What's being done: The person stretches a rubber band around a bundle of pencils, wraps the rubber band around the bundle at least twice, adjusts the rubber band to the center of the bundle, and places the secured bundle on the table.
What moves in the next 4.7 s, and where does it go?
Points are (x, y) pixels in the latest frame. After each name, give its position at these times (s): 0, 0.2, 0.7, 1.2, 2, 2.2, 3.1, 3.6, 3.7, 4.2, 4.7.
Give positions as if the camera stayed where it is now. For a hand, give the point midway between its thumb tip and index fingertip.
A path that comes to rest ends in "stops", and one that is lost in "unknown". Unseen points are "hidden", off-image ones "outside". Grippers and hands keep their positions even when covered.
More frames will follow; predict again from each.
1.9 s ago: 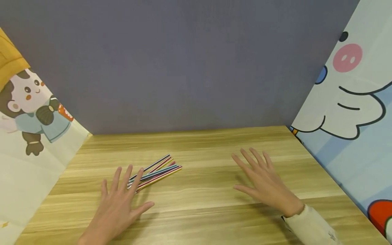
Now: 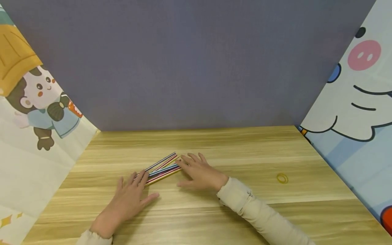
bundle of colored pencils: (160, 171) (161, 172) (162, 179) (165, 181) (160, 175) (159, 173) (159, 171) (158, 172) (157, 173) (158, 174) (159, 176)
left hand: (153, 184) (154, 186) (153, 191) (157, 195) (149, 184) (147, 182) (109, 163) (120, 162) (121, 162) (124, 163) (131, 166)
right hand: (177, 174) (176, 179) (178, 178) (181, 178) (170, 170) (169, 166) (179, 141) (171, 148) (171, 150) (171, 155) (169, 162)

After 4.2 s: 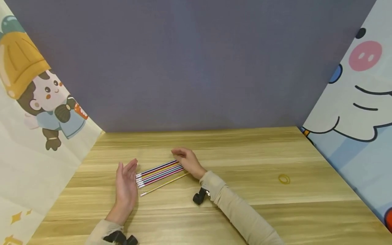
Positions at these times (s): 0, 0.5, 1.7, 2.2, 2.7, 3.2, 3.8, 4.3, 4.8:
bundle of colored pencils: (160, 174) (162, 176) (167, 178) (168, 178) (172, 178) (171, 178) (187, 181) (212, 188) (219, 191)
left hand: (127, 163) (134, 166) (143, 166) (163, 180) (163, 186) (167, 182) (181, 193) (212, 206) (228, 201)
right hand: (174, 155) (171, 162) (177, 159) (179, 175) (184, 179) (183, 176) (203, 186) (227, 189) (222, 164)

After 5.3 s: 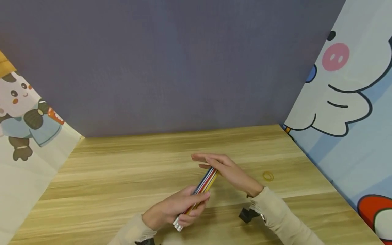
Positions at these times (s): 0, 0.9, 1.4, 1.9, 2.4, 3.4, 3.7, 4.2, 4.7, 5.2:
bundle of colored pencils: (196, 197) (198, 190) (196, 194) (193, 188) (184, 192) (185, 190) (185, 190) (185, 191) (185, 191) (187, 194)
yellow rubber band: (268, 176) (268, 176) (268, 176) (268, 176) (269, 174) (272, 172) (268, 166) (257, 175) (250, 180) (238, 178)
left hand: (207, 201) (209, 194) (211, 196) (206, 192) (195, 195) (197, 193) (197, 194) (197, 194) (198, 195) (199, 198)
right hand: (202, 156) (208, 148) (202, 154) (208, 152) (252, 157) (274, 168) (273, 164) (256, 168) (248, 179) (237, 177)

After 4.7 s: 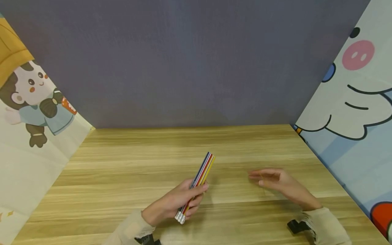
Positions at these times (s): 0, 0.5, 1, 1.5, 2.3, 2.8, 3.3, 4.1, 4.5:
bundle of colored pencils: (196, 187) (197, 190) (201, 194) (205, 196) (204, 194) (192, 180) (193, 177) (198, 185) (199, 188)
yellow rubber band: (262, 180) (249, 177) (227, 166) (222, 172) (219, 184) (211, 161) (211, 161) (220, 180) (218, 181)
left hand: (208, 192) (210, 195) (213, 200) (219, 205) (218, 201) (206, 182) (207, 180) (206, 192) (204, 194)
right hand: (259, 178) (247, 176) (224, 167) (218, 174) (220, 190) (220, 164) (218, 168) (218, 186) (217, 185)

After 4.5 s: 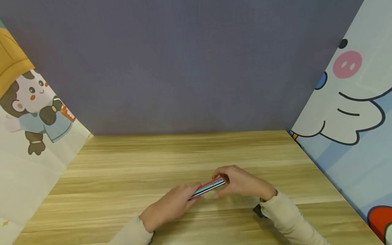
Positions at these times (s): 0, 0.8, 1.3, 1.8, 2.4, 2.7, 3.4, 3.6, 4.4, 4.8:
bundle of colored pencils: (198, 193) (190, 183) (188, 181) (191, 183) (186, 177) (188, 179) (201, 191) (199, 194) (190, 195) (190, 188)
yellow rubber band: (216, 186) (208, 174) (206, 172) (209, 173) (206, 164) (209, 165) (221, 191) (218, 189) (209, 186) (207, 180)
left hand: (203, 199) (188, 185) (190, 185) (200, 191) (198, 186) (198, 186) (201, 197) (199, 201) (184, 200) (189, 193)
right hand: (215, 191) (211, 186) (204, 193) (212, 193) (213, 176) (217, 168) (220, 202) (220, 200) (213, 193) (215, 175)

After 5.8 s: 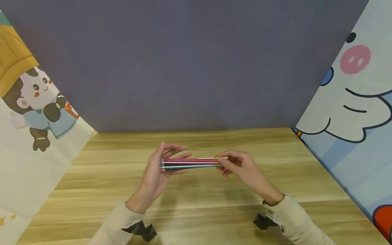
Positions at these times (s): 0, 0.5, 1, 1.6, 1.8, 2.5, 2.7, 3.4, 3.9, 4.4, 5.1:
bundle of colored pencils: (194, 163) (198, 166) (204, 171) (203, 169) (207, 171) (205, 172) (205, 177) (207, 175) (206, 172) (208, 179) (206, 175)
yellow rubber band: (217, 162) (217, 164) (217, 166) (218, 169) (219, 171) (217, 173) (218, 177) (217, 175) (213, 172) (217, 180) (215, 172)
left hand: (173, 146) (177, 152) (185, 156) (181, 155) (185, 158) (184, 158) (188, 160) (188, 161) (185, 160) (192, 166) (197, 172)
right hand: (219, 161) (216, 164) (213, 171) (216, 173) (214, 174) (213, 177) (210, 181) (214, 178) (213, 178) (212, 185) (216, 177)

